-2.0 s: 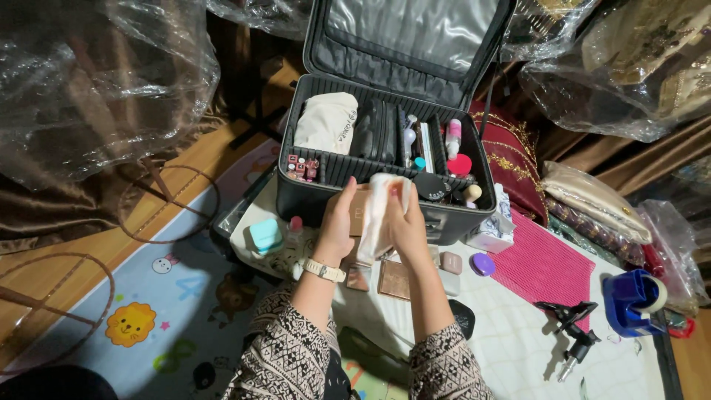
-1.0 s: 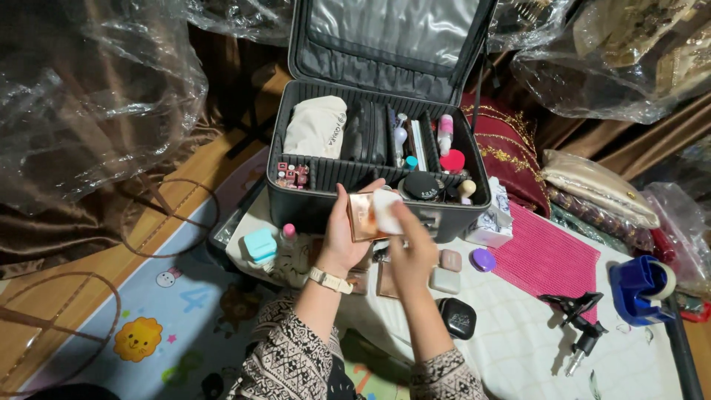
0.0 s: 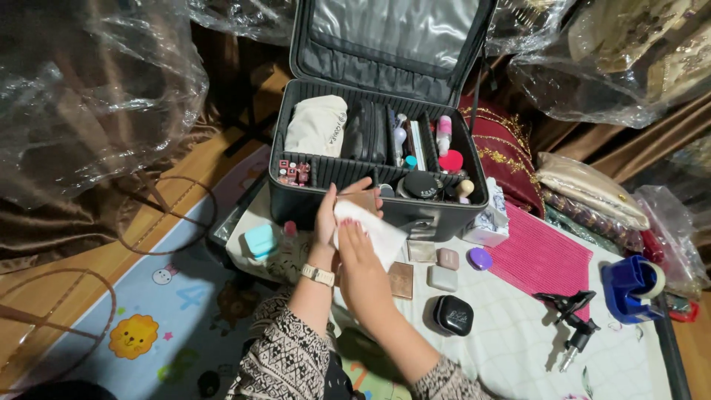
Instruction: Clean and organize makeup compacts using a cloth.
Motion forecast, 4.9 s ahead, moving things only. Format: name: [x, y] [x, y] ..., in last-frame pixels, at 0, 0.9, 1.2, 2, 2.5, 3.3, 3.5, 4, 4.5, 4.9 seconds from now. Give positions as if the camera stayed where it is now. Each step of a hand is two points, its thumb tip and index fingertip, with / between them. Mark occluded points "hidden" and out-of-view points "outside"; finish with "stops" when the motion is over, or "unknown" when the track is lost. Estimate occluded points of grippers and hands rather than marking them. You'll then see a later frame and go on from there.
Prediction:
square rose-gold ESQA compact: [357, 212] [349, 212] [342, 203] [350, 216] [353, 215] [357, 214] [358, 214] [360, 219] [363, 224] [363, 218]
white cleaning cloth: [369, 231] [381, 204] [348, 223] [378, 203] [378, 203] [379, 207] [366, 231] [375, 221] [396, 213] [395, 212]
left hand: [331, 182]/[367, 178] [325, 185]/[347, 180] [315, 176]/[349, 171] [337, 182]/[357, 183] [337, 183]/[354, 185] [333, 177]/[351, 184] [327, 173]/[375, 184] [355, 183]/[382, 190] [344, 181]/[380, 190] [348, 181]/[382, 192]
right hand: [349, 259]/[340, 223] [352, 222]/[354, 190] [345, 253]/[339, 220] [353, 221]/[349, 187] [349, 222]/[344, 187] [350, 226]/[343, 192] [347, 256]/[339, 226] [354, 246]/[350, 211] [374, 231]/[373, 200] [371, 230]/[367, 197]

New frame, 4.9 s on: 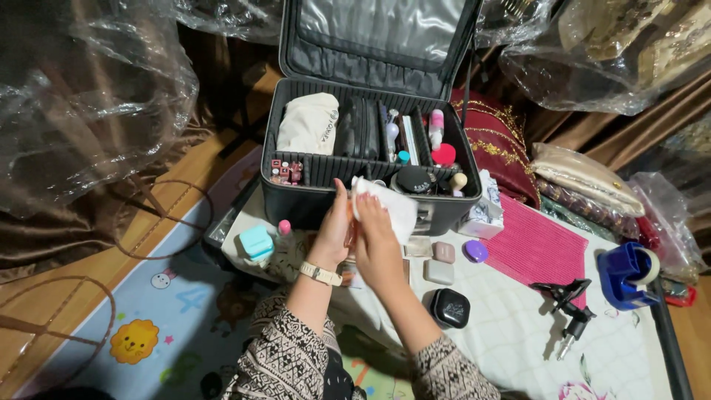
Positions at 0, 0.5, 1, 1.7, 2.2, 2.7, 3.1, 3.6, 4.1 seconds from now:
white cleaning cloth: [384, 209] [383, 216] [372, 227] [384, 208] [378, 214] [374, 223] [366, 227] [375, 219] [376, 217]
left hand: [337, 181]/[372, 191] [341, 179]/[376, 188] [335, 174]/[374, 187] [334, 182]/[366, 186] [330, 173]/[364, 176] [317, 174]/[347, 169] [327, 180]/[352, 176] [323, 177]/[349, 173] [318, 174]/[369, 169]
right hand: [362, 228]/[356, 196] [362, 238]/[356, 205] [352, 249]/[344, 220] [359, 225]/[354, 195] [362, 238]/[352, 207] [361, 253]/[347, 224] [358, 252]/[344, 231] [368, 246]/[355, 222] [372, 244]/[366, 219]

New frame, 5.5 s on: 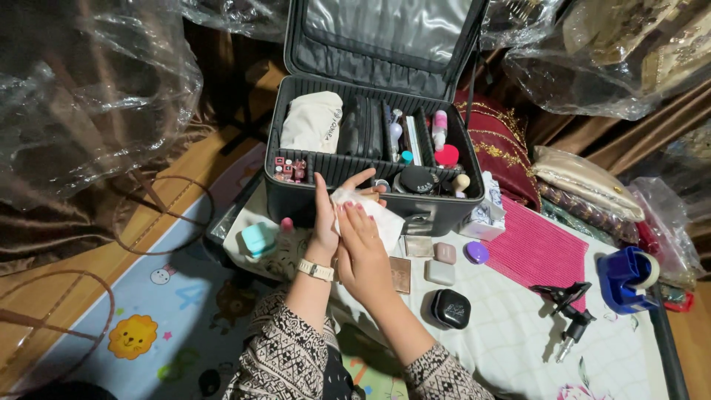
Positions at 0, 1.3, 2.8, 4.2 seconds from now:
square rose-gold ESQA compact: [355, 211] [348, 209] [388, 207] [369, 201]
white cleaning cloth: [369, 219] [374, 194] [395, 238] [370, 206]
left hand: [313, 172]/[373, 169] [317, 171]/[350, 169] [363, 189]/[357, 172] [343, 183]/[368, 172]
right hand: [343, 240]/[338, 207] [346, 215]/[352, 181] [407, 222]/[409, 214] [336, 234]/[352, 195]

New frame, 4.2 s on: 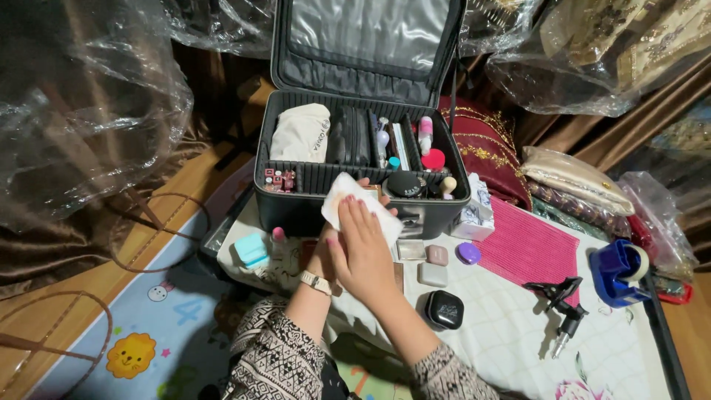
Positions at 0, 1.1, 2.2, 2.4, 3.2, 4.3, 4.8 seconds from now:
square rose-gold ESQA compact: [361, 208] [343, 202] [344, 209] [351, 212] [340, 199] hidden [348, 204]
white cleaning cloth: [360, 211] [347, 222] [372, 212] [377, 202] [357, 217] [351, 200] [330, 194]
left hand: [335, 192]/[359, 180] [311, 187]/[344, 175] [317, 188]/[349, 180] [327, 187]/[359, 185] [311, 185]/[338, 171] [317, 188]/[349, 178] [320, 190]/[351, 182]
right hand: [328, 240]/[342, 202] [321, 252]/[327, 217] [354, 239]/[362, 209] [360, 223]/[369, 194] [342, 243]/[346, 214] [330, 214]/[336, 182] [319, 227]/[317, 197]

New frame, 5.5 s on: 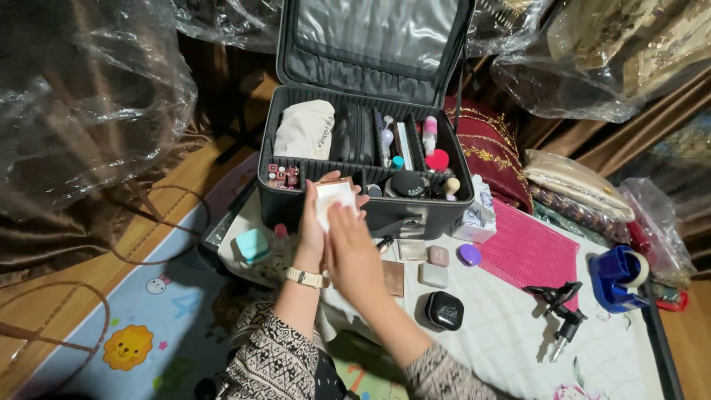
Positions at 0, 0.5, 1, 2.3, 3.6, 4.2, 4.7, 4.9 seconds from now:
white cleaning cloth: [338, 211] [351, 220] [343, 189] [327, 211] [355, 194] [360, 207] [393, 221] [368, 209]
left hand: [306, 179]/[337, 174] [306, 180]/[338, 173] [323, 181]/[354, 177] [311, 187]/[343, 180] [308, 184]/[337, 172] [306, 179]/[337, 176] [295, 180]/[332, 170] [303, 190]/[338, 177]
right hand: [328, 236]/[332, 207] [341, 243]/[346, 216] [329, 221]/[327, 196] [320, 241]/[315, 210] [343, 215]/[349, 188] [349, 230]/[348, 206] [394, 241]/[393, 224] [358, 234]/[365, 206]

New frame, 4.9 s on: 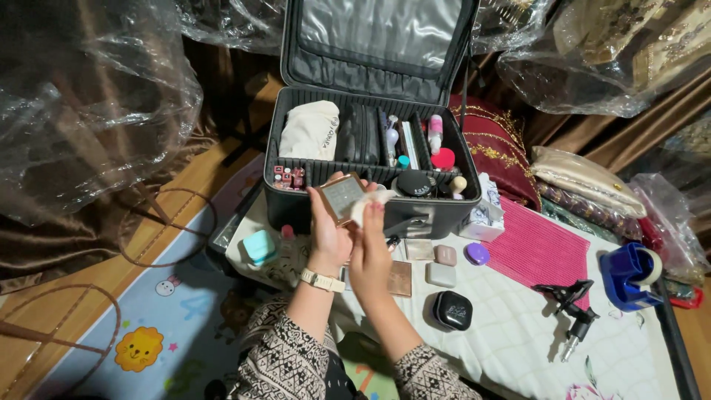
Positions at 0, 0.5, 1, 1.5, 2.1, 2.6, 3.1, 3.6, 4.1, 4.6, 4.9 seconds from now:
square rose-gold ESQA compact: [344, 199] [345, 199] [343, 198] [369, 202] [360, 212] [355, 211] [348, 212] [342, 212] [346, 220] [344, 212] [342, 212]
white cleaning cloth: [371, 208] [365, 214] [385, 218] [398, 215] [337, 210] [333, 212] [335, 216] [341, 219] [365, 207] [402, 234] [407, 228]
left hand: [305, 189]/[341, 175] [307, 190]/[339, 177] [302, 183]/[337, 171] [340, 187]/[349, 176] [329, 186]/[366, 174] [321, 181]/[361, 174] [310, 187]/[348, 176] [313, 183]/[350, 176] [321, 188]/[358, 185] [317, 177]/[362, 174] [314, 175]/[363, 173]
right hand: [362, 232]/[368, 204] [357, 235]/[356, 214] [402, 223]/[395, 212] [388, 216]/[392, 208] [329, 233]/[325, 202] [325, 242]/[324, 210] [329, 250]/[329, 220] [336, 254]/[338, 223] [365, 237]/[363, 212] [412, 243]/[409, 230] [417, 240]/[413, 226]

